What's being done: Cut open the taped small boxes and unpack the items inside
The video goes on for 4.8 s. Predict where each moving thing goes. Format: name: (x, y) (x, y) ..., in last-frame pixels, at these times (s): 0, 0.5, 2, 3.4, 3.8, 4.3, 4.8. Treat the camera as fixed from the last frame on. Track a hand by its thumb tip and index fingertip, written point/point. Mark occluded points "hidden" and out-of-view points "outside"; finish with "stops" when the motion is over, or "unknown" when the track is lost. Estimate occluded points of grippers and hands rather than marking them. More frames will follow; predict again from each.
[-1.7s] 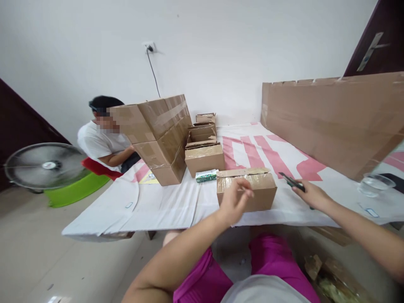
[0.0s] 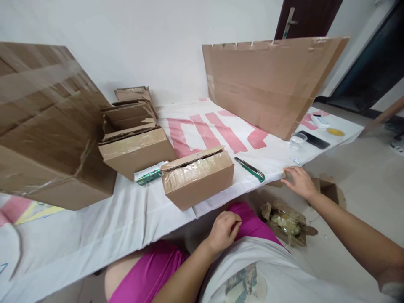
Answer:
small cardboard box with torn flaps: (198, 178) (198, 178) (198, 178) (195, 181) (196, 188) (194, 183) (197, 179)
left hand: (238, 223)/(241, 223) (237, 222)/(240, 223) (233, 223)/(237, 221) (170, 202)/(171, 191) (172, 215)/(176, 205) (176, 203)/(176, 199) (176, 203)/(175, 198)
right hand: (284, 179)/(283, 172) (282, 175)/(282, 170) (270, 204)/(269, 203) (241, 170)/(240, 168) (231, 178)/(238, 182) (202, 180)/(197, 174) (194, 177)/(190, 164)

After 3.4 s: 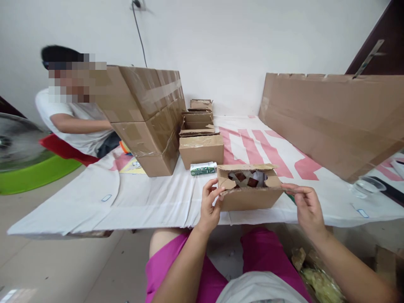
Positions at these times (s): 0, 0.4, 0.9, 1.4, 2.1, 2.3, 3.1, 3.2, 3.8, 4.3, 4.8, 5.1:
small cardboard box with torn flaps: (249, 189) (250, 195) (247, 190) (248, 187) (248, 189) (248, 189) (233, 174) (229, 174) (229, 173) (219, 170) (209, 167) (211, 168)
white snack packet with brown squares: (247, 178) (247, 178) (247, 178) (237, 180) (244, 188) (244, 191) (311, 165) (306, 181) (283, 192) (280, 197) stops
left hand: (221, 198)/(225, 189) (225, 210)/(226, 203) (226, 201)/(226, 197) (226, 201)/(226, 196) unknown
right hand: (296, 194)/(294, 192) (283, 198)/(290, 205) (253, 190)/(247, 183) (244, 184)/(241, 171) (245, 188)/(242, 183) (247, 187)/(244, 188) (327, 156)/(318, 155) (308, 170)/(299, 169) (279, 198)/(298, 180) (272, 204)/(284, 190) stops

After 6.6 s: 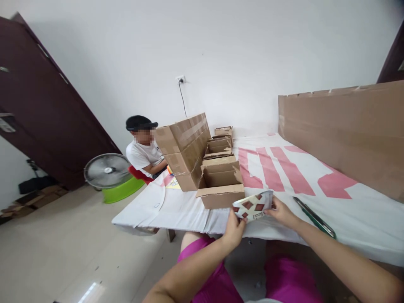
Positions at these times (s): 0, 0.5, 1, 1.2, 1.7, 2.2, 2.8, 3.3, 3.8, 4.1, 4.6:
small cardboard box with torn flaps: (221, 183) (221, 183) (221, 183) (221, 183) (211, 181) (210, 181) (207, 182) (207, 180) (209, 176) stops
white snack packet with brown squares: (253, 206) (214, 207) (213, 206) (213, 205) (211, 204) (211, 206) (211, 208) (211, 204) (209, 197) stops
left hand: (242, 219)/(236, 206) (206, 213)/(198, 207) (213, 214)/(200, 204) unknown
right hand: (264, 208)/(262, 197) (236, 211)/(234, 205) (233, 216)/(232, 207) (234, 215)/(232, 207) (234, 216)/(230, 209) (236, 206)/(236, 199) (228, 170)/(226, 169) (231, 177)/(230, 175) (233, 175)/(231, 176) (234, 175)/(232, 176) (234, 180)/(234, 176)

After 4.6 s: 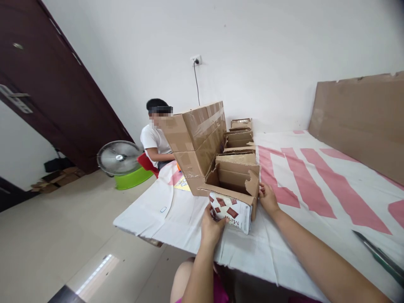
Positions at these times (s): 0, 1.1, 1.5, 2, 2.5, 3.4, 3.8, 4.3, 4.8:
small taped cardboard box: hidden (147, 220) (147, 220) (147, 220) (147, 220) (164, 248) (234, 279) (324, 247) (326, 248)
left hand: (226, 219)/(215, 203) (231, 219)/(217, 203) (231, 219)/(217, 203) (232, 220)/(214, 200) (208, 218)/(196, 210) (134, 242)/(133, 232) (198, 262)/(188, 242) (274, 275)/(269, 249) (276, 277)/(268, 251)

